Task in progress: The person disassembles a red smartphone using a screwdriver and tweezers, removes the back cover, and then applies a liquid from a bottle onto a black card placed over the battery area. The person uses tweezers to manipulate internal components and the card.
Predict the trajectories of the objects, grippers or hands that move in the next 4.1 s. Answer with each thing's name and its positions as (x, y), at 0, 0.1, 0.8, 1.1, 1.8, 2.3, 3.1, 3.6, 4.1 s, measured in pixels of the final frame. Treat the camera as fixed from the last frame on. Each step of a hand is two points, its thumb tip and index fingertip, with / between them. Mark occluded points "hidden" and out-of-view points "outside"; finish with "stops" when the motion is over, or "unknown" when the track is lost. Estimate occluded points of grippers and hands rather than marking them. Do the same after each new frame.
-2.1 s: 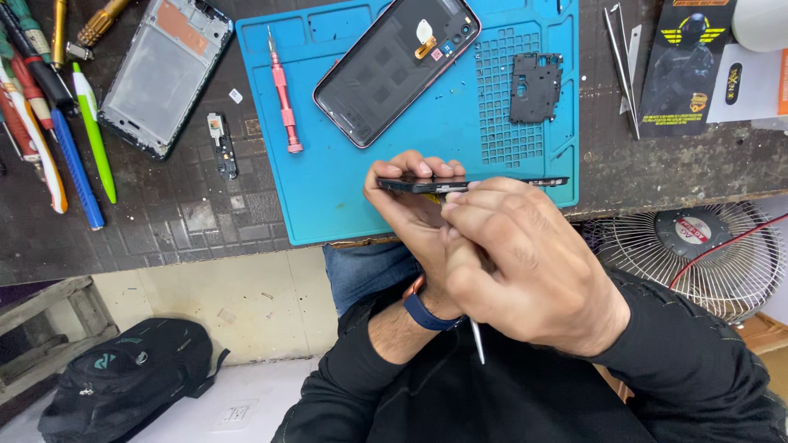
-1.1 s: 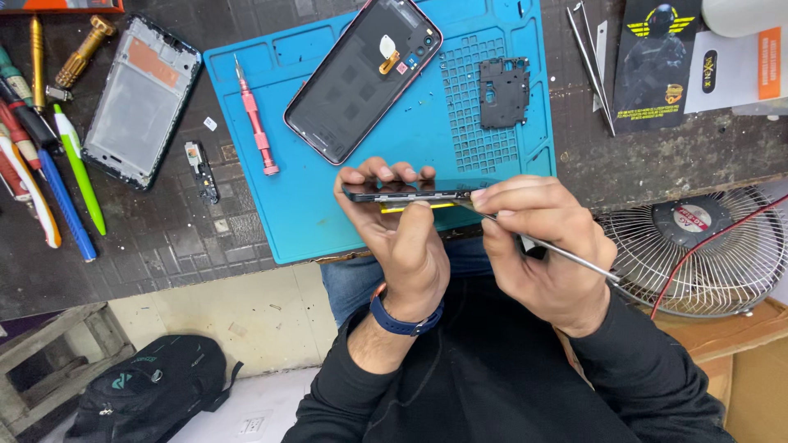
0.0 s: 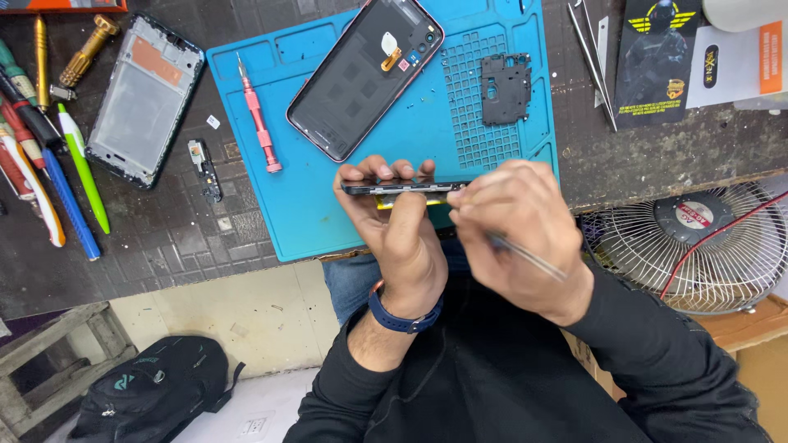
silver metal tweezers: (507, 244) (518, 206) (476, 257) (475, 261) (548, 222) (518, 233) (474, 233) (457, 259) (531, 243)
right hand: (452, 214)/(468, 215) (463, 199)/(479, 192) (449, 212)/(449, 209) (446, 211)/(451, 216) (491, 201)/(518, 202) (464, 213)/(486, 215) (437, 215)/(447, 213) (425, 212)/(436, 221) (466, 215)/(495, 214)

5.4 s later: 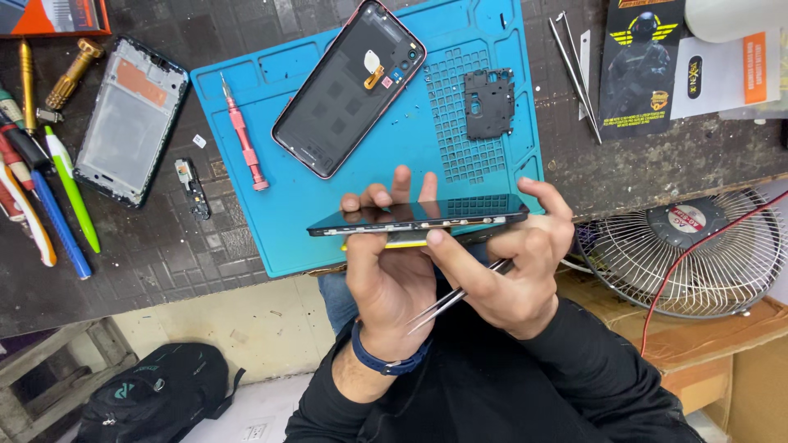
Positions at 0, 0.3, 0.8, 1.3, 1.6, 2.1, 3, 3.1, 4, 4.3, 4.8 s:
opened smartphone with yellow-edged battery: (419, 220) (431, 213) (450, 265) (373, 256) (365, 234) (379, 219) (359, 203) (361, 210) (367, 202) stops
silver metal tweezers: (465, 290) (455, 272) (488, 335) (547, 354) (473, 265) (442, 255) (500, 215) (555, 195) (535, 270) (523, 263) (478, 287)
left hand: (380, 223)/(362, 201) (400, 228)/(377, 203) (421, 320)/(429, 230) (395, 302)/(391, 212) (384, 275)/(366, 196) (408, 249)/(387, 172) (377, 224)/(368, 157) (365, 227)/(369, 159) (388, 217)/(370, 161) (395, 220)/(373, 163) (401, 210)/(373, 163)
right hand: (435, 242)/(431, 243) (440, 233)/(434, 221) (464, 304)/(446, 298) (455, 301)/(460, 274) (428, 306)/(448, 216) (436, 275)/(432, 213) (465, 227)/(457, 193) (536, 207)/(517, 189) (508, 256)/(511, 249) (492, 254)/(498, 239) (447, 256)/(461, 257)

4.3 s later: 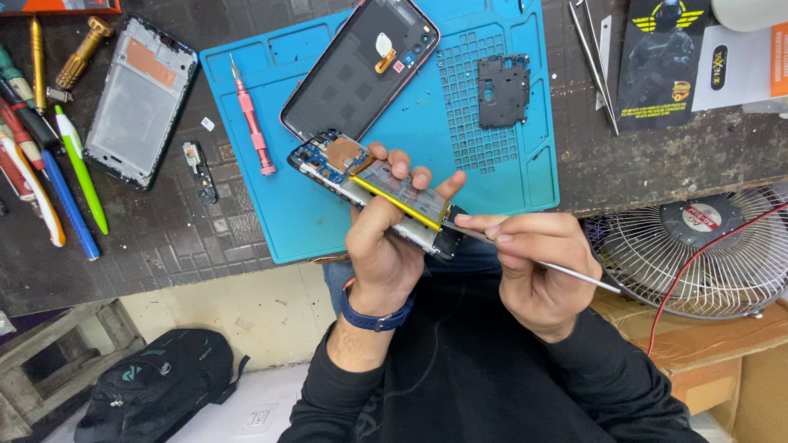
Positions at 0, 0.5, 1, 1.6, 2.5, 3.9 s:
opened smartphone with yellow-edged battery: (376, 193) (376, 189) (374, 189) (364, 201) stops
silver metal tweezers: (532, 256) (485, 280) (465, 289) (545, 268) (525, 238) (507, 247)
left hand: (403, 210)/(383, 153) (409, 201)/(382, 153) (406, 195)/(373, 152) (403, 213)/(353, 167) (379, 217)/(371, 159) (377, 198)/(370, 162)
right hand: (500, 246)/(507, 232) (454, 248)/(468, 249) (451, 260)/(451, 254) (508, 266)/(528, 246) (490, 243)/(489, 232) (461, 242)/(475, 234)

